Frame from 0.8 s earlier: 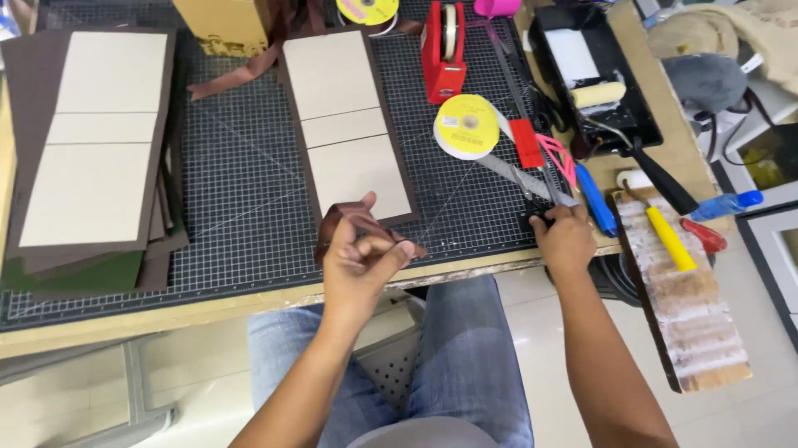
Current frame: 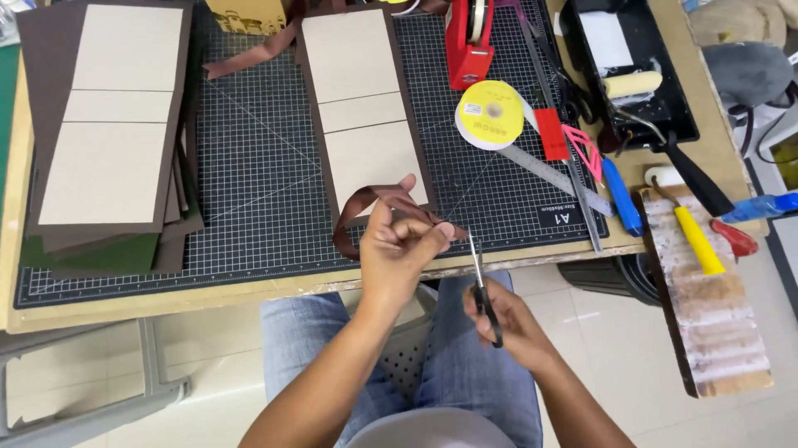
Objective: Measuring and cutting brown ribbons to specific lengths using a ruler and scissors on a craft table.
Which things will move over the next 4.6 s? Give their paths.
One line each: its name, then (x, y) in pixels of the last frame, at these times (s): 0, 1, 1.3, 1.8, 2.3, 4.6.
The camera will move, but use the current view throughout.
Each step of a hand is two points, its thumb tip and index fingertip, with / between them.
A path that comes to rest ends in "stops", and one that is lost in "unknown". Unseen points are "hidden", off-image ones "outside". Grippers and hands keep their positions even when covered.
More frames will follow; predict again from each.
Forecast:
black-handled scissors: (481, 291) (475, 286) (482, 295) (551, 228) (541, 186) (475, 258)
brown satin ribbon: (372, 195) (373, 222) (379, 230) (399, 276) (372, 265) (259, 262)
brown cover with cream panels: (363, 112) (363, 112) (363, 112) (363, 112) (363, 112) (396, 55)
left hand: (446, 229)/(414, 179) (457, 252)/(423, 210) (465, 267)/(431, 219) (443, 393)/(447, 352) (345, 244)/(340, 220) (211, 185)/(246, 144)
right hand: (476, 320)/(471, 315) (459, 313)/(466, 321) (466, 324)/(477, 334) (534, 244)/(550, 260) (544, 195)/(544, 183) outside

